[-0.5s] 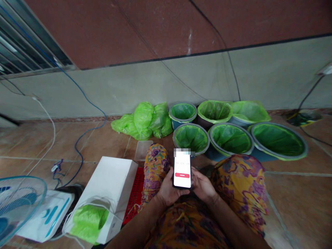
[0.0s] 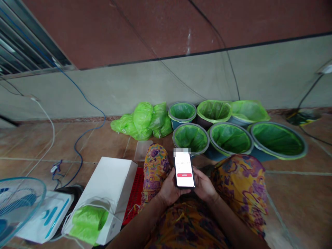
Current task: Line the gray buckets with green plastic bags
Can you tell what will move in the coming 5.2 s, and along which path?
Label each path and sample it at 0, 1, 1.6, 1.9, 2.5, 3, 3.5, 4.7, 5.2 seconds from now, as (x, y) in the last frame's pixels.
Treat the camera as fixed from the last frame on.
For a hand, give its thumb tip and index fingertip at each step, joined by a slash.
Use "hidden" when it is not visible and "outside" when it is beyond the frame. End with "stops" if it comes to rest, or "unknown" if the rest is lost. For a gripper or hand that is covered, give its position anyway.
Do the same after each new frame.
black smartphone: (184, 169) (185, 168) (186, 168) (185, 169) (182, 170) (179, 176) (184, 171) (187, 173) (186, 173)
right hand: (192, 169)/(186, 165) (194, 169)/(188, 163) (194, 169)/(189, 164) (194, 168)/(189, 165) (190, 169)/(187, 164) (184, 172)/(182, 169) (193, 169)/(193, 165) stops

